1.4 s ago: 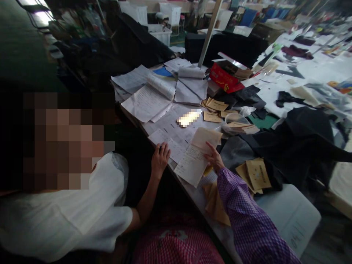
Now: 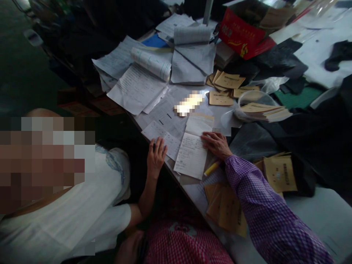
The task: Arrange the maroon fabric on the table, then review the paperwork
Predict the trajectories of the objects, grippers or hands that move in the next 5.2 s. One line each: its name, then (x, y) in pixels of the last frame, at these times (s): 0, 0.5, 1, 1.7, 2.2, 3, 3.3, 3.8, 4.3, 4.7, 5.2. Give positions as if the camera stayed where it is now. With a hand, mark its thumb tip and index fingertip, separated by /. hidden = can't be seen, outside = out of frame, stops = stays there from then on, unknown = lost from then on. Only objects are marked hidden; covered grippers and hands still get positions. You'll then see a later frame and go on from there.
left hand: (163, 153)/(171, 148) (199, 171)/(202, 159) (203, 156)/(200, 146) (198, 174)/(200, 163) (195, 182)/(200, 171) (194, 182)/(198, 176) (180, 180)/(180, 170) (180, 174)/(179, 165) (181, 174)/(180, 165) (181, 175)/(180, 165) (179, 174)/(177, 164)
right hand: (204, 143)/(201, 137) (208, 140)/(204, 138) (209, 140)/(208, 141) (207, 141)/(207, 138) (210, 144)/(207, 137) stops

